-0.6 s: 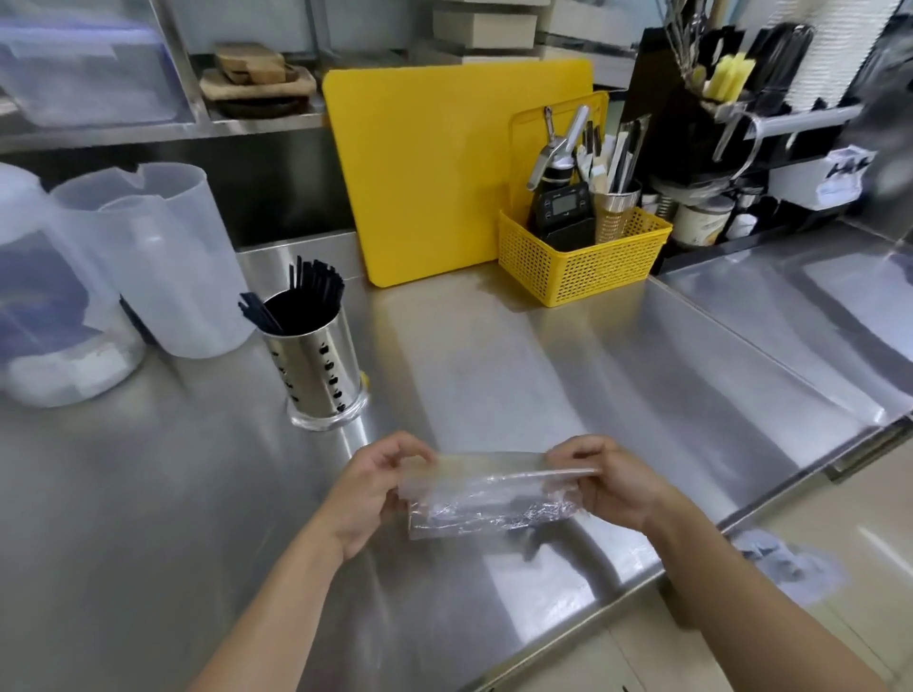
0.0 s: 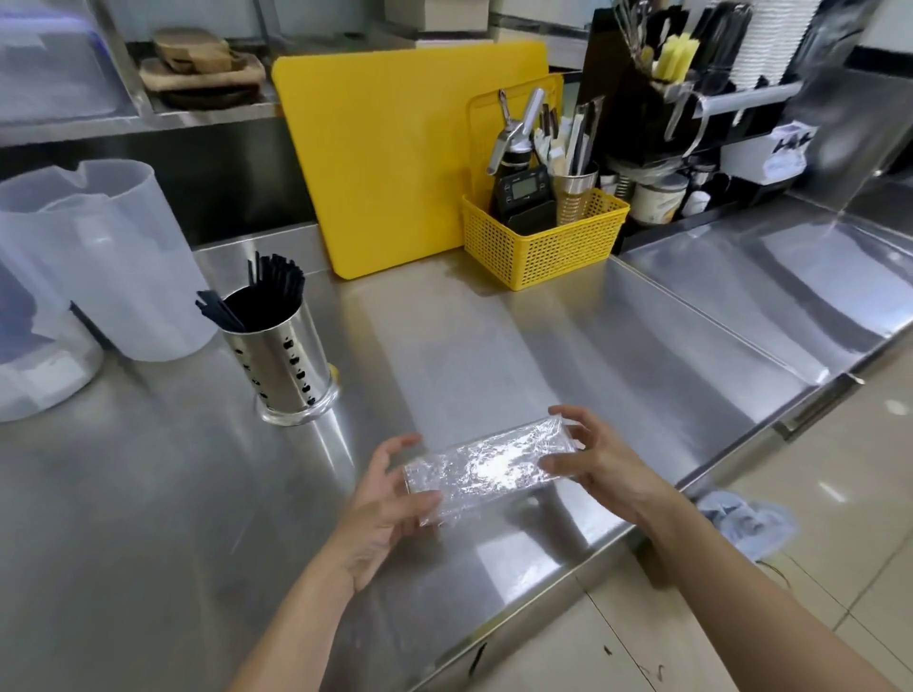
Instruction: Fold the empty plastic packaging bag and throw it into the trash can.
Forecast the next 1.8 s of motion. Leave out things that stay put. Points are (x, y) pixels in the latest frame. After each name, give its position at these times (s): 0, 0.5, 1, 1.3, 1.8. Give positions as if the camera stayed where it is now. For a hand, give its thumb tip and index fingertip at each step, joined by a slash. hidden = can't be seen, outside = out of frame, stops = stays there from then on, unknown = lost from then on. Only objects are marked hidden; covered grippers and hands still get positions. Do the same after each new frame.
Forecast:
clear plastic packaging bag: (489, 467) (705, 434) (861, 460) (861, 479) (751, 511)
left hand: (450, 506)/(431, 445) (661, 466)/(659, 455) (818, 479)/(804, 462) (819, 495)/(805, 474) (742, 521)/(731, 492)
right hand: (539, 473)/(537, 418) (749, 429)/(750, 409) (907, 458)/outside (905, 480)/outside (776, 517)/(773, 515)

